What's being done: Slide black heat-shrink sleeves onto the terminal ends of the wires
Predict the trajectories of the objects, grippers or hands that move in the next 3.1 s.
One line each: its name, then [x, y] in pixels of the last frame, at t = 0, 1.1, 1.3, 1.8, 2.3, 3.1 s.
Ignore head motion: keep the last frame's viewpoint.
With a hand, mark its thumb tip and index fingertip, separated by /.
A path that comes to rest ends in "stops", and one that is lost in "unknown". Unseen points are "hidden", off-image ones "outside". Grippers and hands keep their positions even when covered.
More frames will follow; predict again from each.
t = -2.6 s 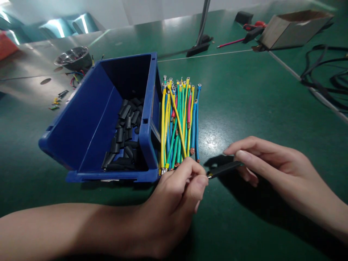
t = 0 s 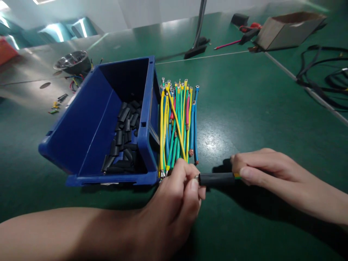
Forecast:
green-yellow wire with black sleeve: [229, 178] [230, 136] [228, 138] [221, 142] [219, 134] [240, 125]
left hand: [195, 178]/[199, 191] [202, 182]/[210, 202] [209, 197]/[217, 216] [225, 248]/[225, 235] [224, 244]/[227, 231] [222, 238]/[218, 233]
right hand: [231, 172]/[254, 191] [236, 144]/[238, 145] [232, 146]/[237, 150] [226, 158]/[231, 157] [228, 156]/[218, 147] [242, 143]/[239, 136]

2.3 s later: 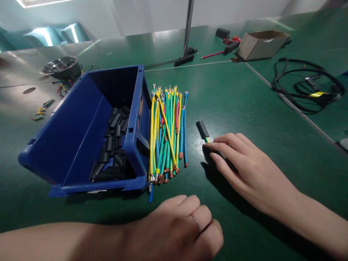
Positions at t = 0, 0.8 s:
green-yellow wire with black sleeve: [206, 137] [224, 128]
left hand: [212, 244]/[215, 231] [210, 239]/[207, 234]
right hand: [213, 158]/[205, 150] [226, 145]/[224, 138]

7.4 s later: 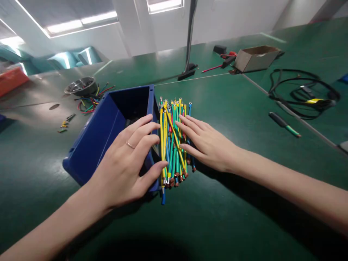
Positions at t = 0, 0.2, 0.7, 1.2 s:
left hand: [161, 158]/[162, 144] [154, 158]/[157, 149] [150, 161]/[156, 150] [126, 139]/[134, 130]
right hand: [180, 147]/[176, 126] [179, 149]/[177, 127] [187, 151]/[180, 137] [188, 150]/[181, 136]

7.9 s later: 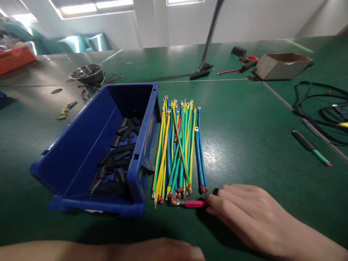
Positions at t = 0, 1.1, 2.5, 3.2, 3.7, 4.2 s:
red wire with ring terminal: [196, 204] [236, 177] [223, 198] [223, 210] [221, 220] hidden
black heat-shrink sleeve: hidden [194, 186] [195, 199] [203, 214] [208, 220] [205, 211]
left hand: outside [200, 190]/[204, 184] [199, 195]/[200, 206] [209, 219]/[203, 216] [223, 230]/[204, 229] [212, 216]/[204, 222]
right hand: [215, 207]/[211, 209] [243, 182]/[230, 175] [235, 200]/[220, 188] [233, 215]/[214, 194] [234, 223]/[216, 209] unknown

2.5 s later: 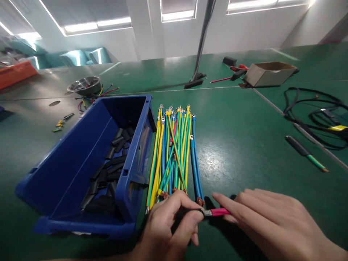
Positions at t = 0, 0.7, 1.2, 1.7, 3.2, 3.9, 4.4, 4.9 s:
red wire with ring terminal: [220, 212] [221, 226] [219, 237] hidden [224, 182] [225, 184] [225, 188] [226, 190]
black heat-shrink sleeve: [191, 213] [200, 231] [204, 238] [201, 228] [205, 177] [206, 180] [208, 184] [209, 188]
left hand: [195, 209]/[197, 222] [207, 236]/[201, 233] [218, 250]/[201, 249] [207, 233]/[201, 240] [195, 206]/[192, 175] [194, 202]/[194, 173] [194, 202]/[199, 182] [192, 192]/[199, 187]
right hand: [232, 214]/[216, 200] [232, 230]/[211, 207] [233, 240]/[214, 223] unknown

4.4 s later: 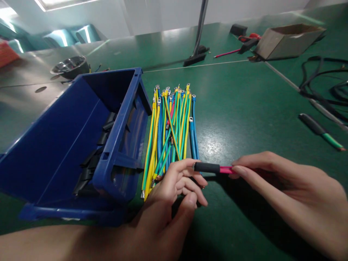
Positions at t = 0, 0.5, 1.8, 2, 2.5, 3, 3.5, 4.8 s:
red wire with ring terminal: [227, 170] [228, 173] [208, 175] [214, 179] [230, 168] [223, 183] [220, 181] [216, 176]
black heat-shrink sleeve: [207, 167] [209, 171] [198, 174] [202, 179] [217, 168] [210, 180] [207, 179] [207, 178]
left hand: [192, 186]/[198, 166] [189, 176]/[197, 170] [188, 168]/[203, 173] [193, 174]/[204, 177] [194, 175]/[199, 203] [196, 176]/[191, 190] [190, 172]/[196, 187] [192, 177]/[199, 210]
right hand: [234, 169]/[233, 175] [237, 176]/[234, 175] [223, 185]/[200, 165] [221, 186]/[204, 173] [218, 174]/[212, 166] [217, 178]/[210, 174] [219, 177]/[209, 175] [228, 173]/[211, 167]

